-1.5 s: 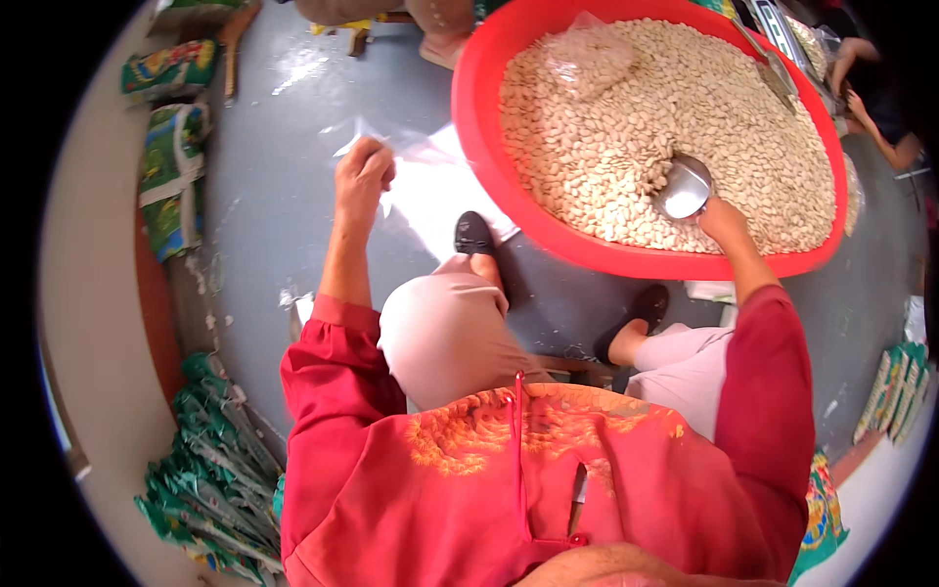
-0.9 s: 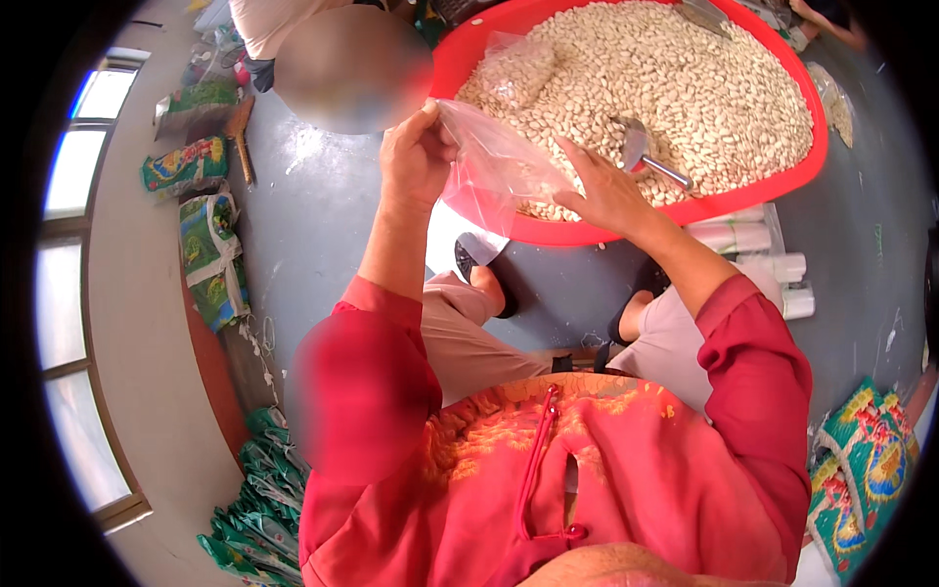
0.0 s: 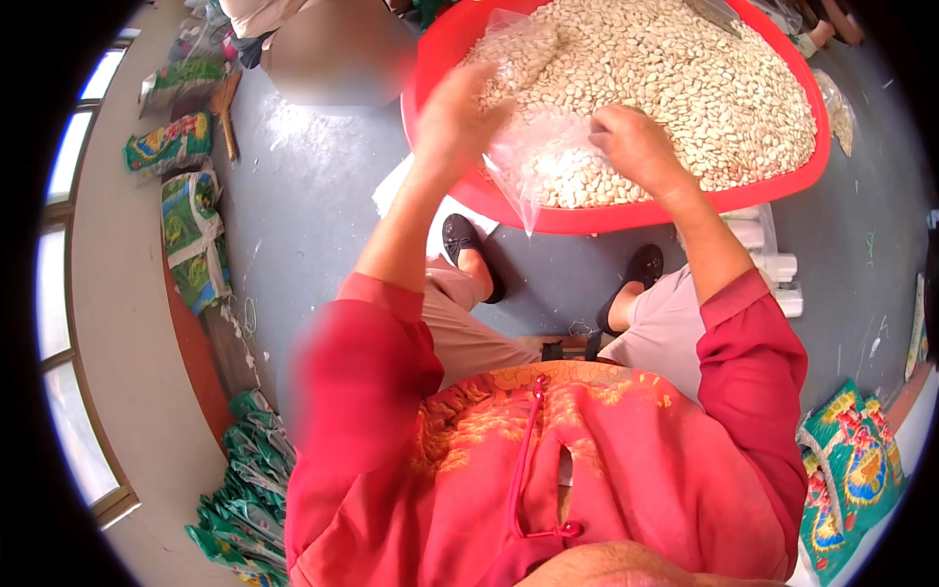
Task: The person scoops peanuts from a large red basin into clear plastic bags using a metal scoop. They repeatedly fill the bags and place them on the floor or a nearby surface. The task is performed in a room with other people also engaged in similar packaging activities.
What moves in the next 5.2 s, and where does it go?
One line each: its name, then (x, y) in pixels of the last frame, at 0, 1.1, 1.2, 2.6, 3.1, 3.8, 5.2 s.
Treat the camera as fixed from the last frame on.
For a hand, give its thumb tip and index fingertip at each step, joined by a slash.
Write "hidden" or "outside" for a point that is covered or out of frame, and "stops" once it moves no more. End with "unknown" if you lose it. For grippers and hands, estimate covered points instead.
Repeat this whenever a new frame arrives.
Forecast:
metal scoop: (622, 138) (622, 138) (622, 138) (622, 138) (622, 138) (634, 139) (661, 121)
clear plastic bag: (540, 161) (555, 176) (547, 177) (472, 191) (494, 143) (495, 135) (525, 133)
left hand: (505, 107)/(492, 79) (516, 111)/(514, 107) (511, 113)/(509, 103) (501, 140)/(518, 121) (481, 148)/(483, 137) (470, 125)/(476, 110) (514, 117)/(510, 92)
right hand: (596, 135)/(601, 130) (606, 105)/(607, 96) (594, 110)/(600, 94) (516, 113)/(515, 118) (532, 137)/(535, 127) (658, 172)/(667, 165) (696, 176)/(704, 178)

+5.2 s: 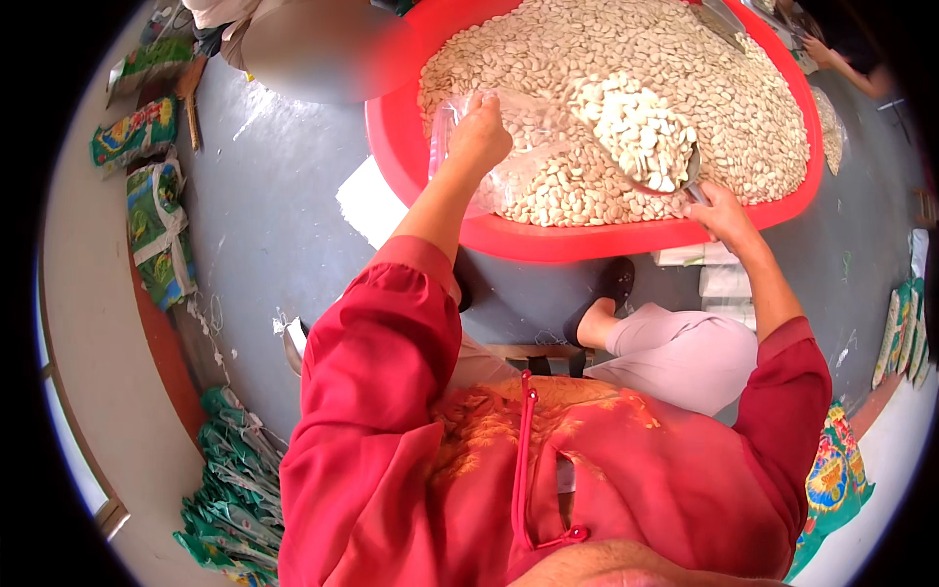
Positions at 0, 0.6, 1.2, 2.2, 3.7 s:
metal scoop: (653, 147) (553, 147) (536, 142) (615, 122) (607, 149)
clear plastic bag: (502, 147) (487, 132) (492, 165) (513, 153) (517, 161)
left hand: (492, 129)/(489, 99) (539, 157)/(547, 103) (477, 156)/(476, 104) (480, 165)/(470, 120) (471, 176)/(469, 134)
right hand: (683, 207)/(690, 208) (599, 181)/(610, 178) (619, 156)/(616, 147) (651, 171)/(658, 172) (558, 120)/(558, 119)

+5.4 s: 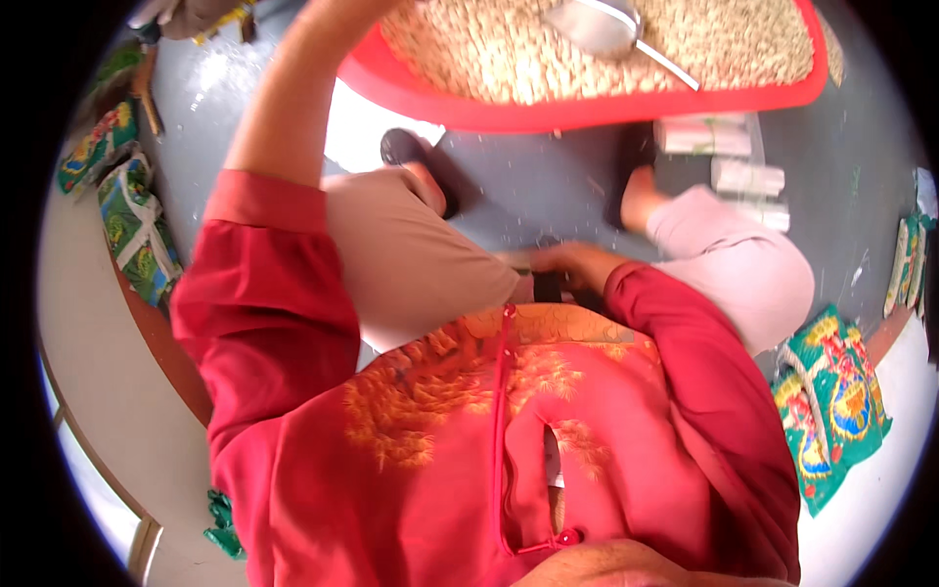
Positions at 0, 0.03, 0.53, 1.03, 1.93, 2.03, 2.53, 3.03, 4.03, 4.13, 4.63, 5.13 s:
metal scoop: (596, 22) (596, 22) (596, 22) (596, 22) (596, 22) (596, 22) (596, 22) (596, 22) (596, 22) (596, 22) (623, 23) outside
clear plastic bag: hidden hidden hidden hidden hidden hidden (254, 63) (435, 32) (447, 1) (390, 15) outside outside
small wooden folding stool: (543, 282) (540, 284) (555, 262) (559, 205) stops
left hand: outside outside (454, 7)/(472, 3) (271, 43)/(282, 24) (424, 113)/(425, 117) (415, 114)/(417, 116) (279, 50)/(281, 49) (385, 15)/(382, 15) (437, 19)/(460, 15) (424, 19)/(437, 7) (376, 9)/outside (395, 11)/outside
right hand: (533, 274)/(537, 281) (534, 278)/(540, 287) (560, 291)/(562, 289) (501, 176)/(506, 175) (554, 105)/(551, 98) (554, 105)/(550, 98) (509, 61)/(511, 44) (438, 6)/outside outside outside (668, 63)/(677, 67) (547, 1)/(557, 8)

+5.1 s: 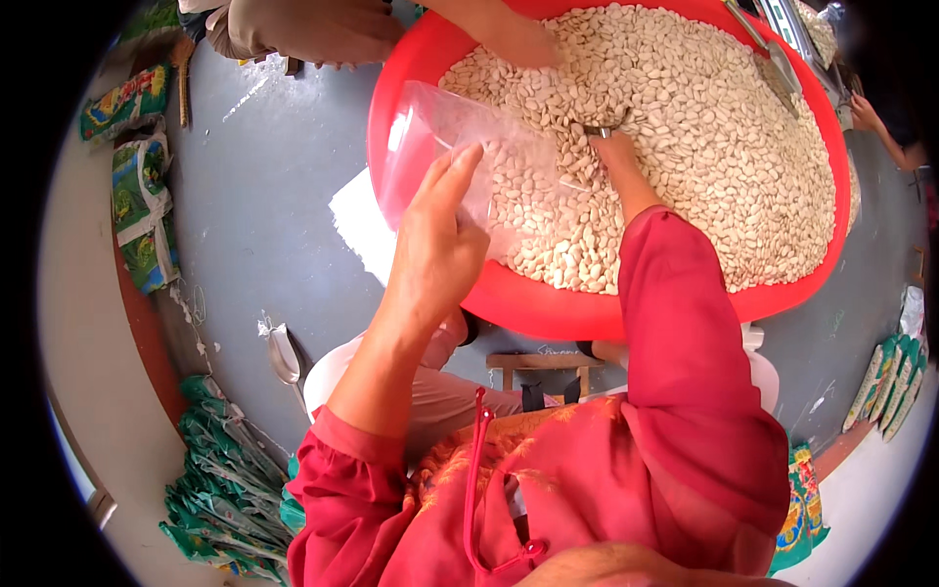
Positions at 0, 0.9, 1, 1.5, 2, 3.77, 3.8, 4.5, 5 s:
metal scoop: (593, 135) (646, 218) (630, 204) (684, 202) (594, 156) (668, 246) (663, 250) (660, 227) (659, 224)
clear plastic bag: (481, 169) (537, 171) (556, 173) (537, 202) (529, 216) (542, 74) stops
left hand: (455, 227)/(472, 157) (613, 236)/(639, 177) (627, 249)/(657, 189) (501, 235)/(503, 154) (492, 233)/(490, 161) (306, 96)/(307, 78) (298, 119)/(301, 102) (447, 226)/(443, 226) (401, 216)/(402, 210)
right hand: (592, 147)/(599, 155) (677, 275)/(680, 271) (672, 253)/(676, 247) (724, 261)/(726, 252) (584, 190)/(590, 194) (711, 288)/(716, 278) (708, 290)/(714, 279) (700, 271)/(705, 272) (700, 268)/(704, 265)

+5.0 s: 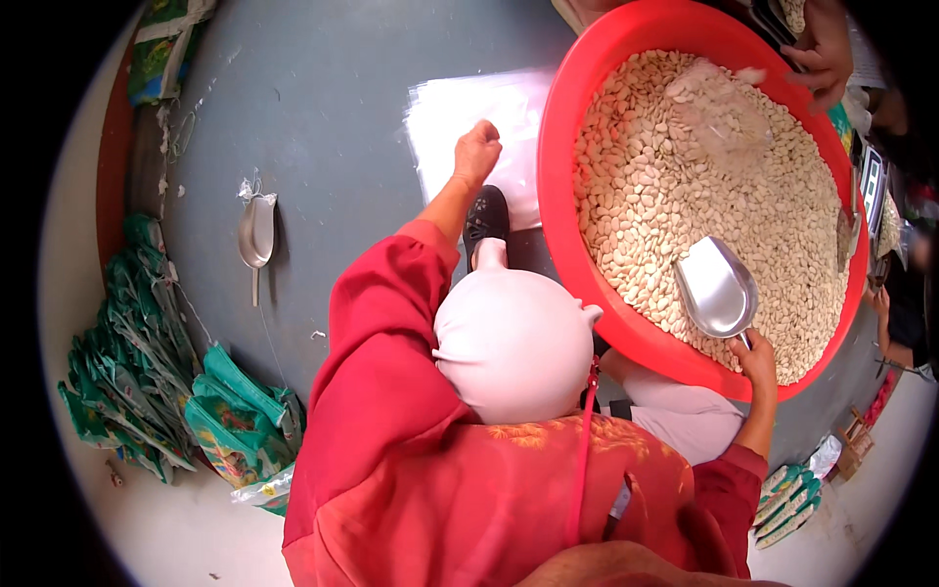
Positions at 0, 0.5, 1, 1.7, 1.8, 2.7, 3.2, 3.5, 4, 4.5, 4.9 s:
metal scoop: (716, 288) (697, 273) (753, 351) (753, 351) (753, 351) (753, 351) (753, 351) (753, 351) (753, 351) (724, 324) (718, 301)
clear plastic bag: (472, 129) (456, 44) (687, 252) (713, 246) (712, 244) (668, 256) (649, 263) (630, 276) (629, 281) (685, 238) (605, 177)
left hand: (492, 145)/(495, 139) (450, 85)/(476, 34) (676, 284)/(708, 254) (697, 271)/(721, 250) (695, 269)/(718, 250) (718, 309)/(700, 270) (699, 291)/(706, 276) (705, 287)/(702, 283) (713, 288)/(728, 300) (664, 180)/(696, 145) (659, 153)/(687, 121)
right hand: (736, 342)/(738, 340) (713, 305)/(718, 302) (672, 319)/(675, 281) (666, 329)/(668, 321) (663, 331)/(663, 321) (619, 321)/(618, 312) (713, 296)/(694, 287) (708, 283)/(693, 280) (701, 259)/(694, 255) (707, 281)/(715, 270) (705, 290)/(711, 284)

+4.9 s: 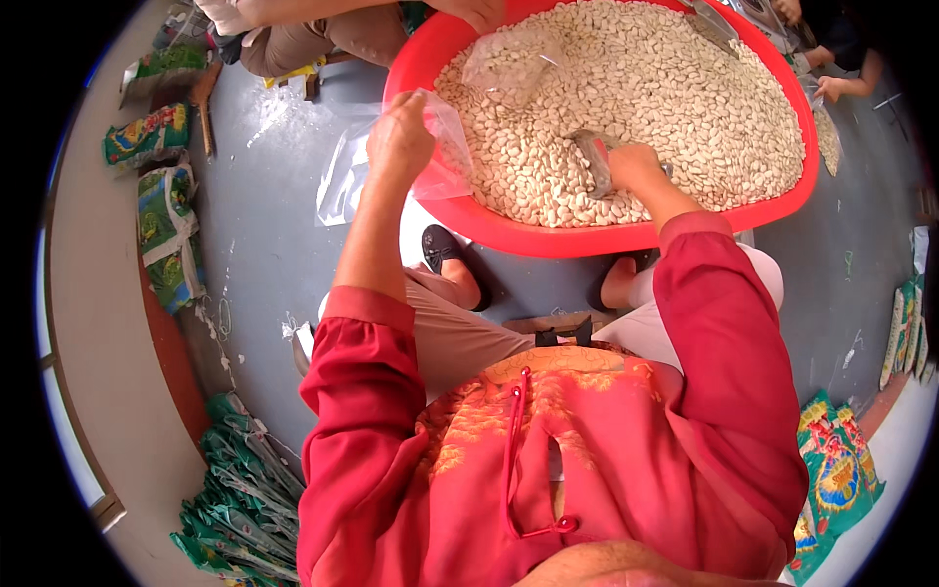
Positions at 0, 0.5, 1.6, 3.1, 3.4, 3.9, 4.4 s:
metal scoop: (593, 163) (574, 168) (584, 146) (604, 86) (564, 119) (648, 79) (636, 175)
clear plastic bag: (403, 158) (436, 148) (524, 157) (529, 147) (533, 174) (527, 122) (502, 67)
left hand: (412, 124)/(421, 95) (406, 129)/(399, 89) (596, 167)/(602, 119) (495, 133)/(483, 98) (525, 136)/(520, 100) (490, 48)/(477, 26) (336, 112)/(333, 108)
right hand: (617, 174)/(624, 166) (599, 195)/(606, 191) (610, 177)/(617, 168) (662, 128)/(667, 124) (643, 125)/(643, 118) (712, 128)/(717, 125) (687, 205)/(694, 197)

